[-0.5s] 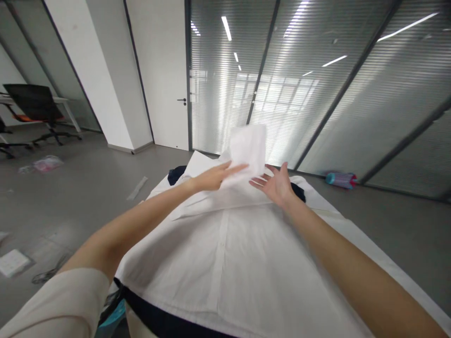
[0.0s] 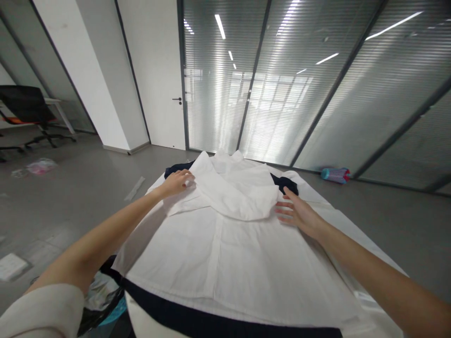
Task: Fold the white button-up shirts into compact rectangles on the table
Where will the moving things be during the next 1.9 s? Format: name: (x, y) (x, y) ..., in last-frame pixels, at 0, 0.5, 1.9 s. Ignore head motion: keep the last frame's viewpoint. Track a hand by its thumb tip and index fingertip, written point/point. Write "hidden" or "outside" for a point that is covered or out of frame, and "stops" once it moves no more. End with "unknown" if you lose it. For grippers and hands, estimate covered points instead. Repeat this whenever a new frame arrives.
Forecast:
left hand: (185, 184)/(195, 178) (187, 177)/(192, 172) (192, 161)/(188, 161)
right hand: (281, 187)/(280, 196) (269, 187)/(269, 182) (272, 235)/(266, 233)

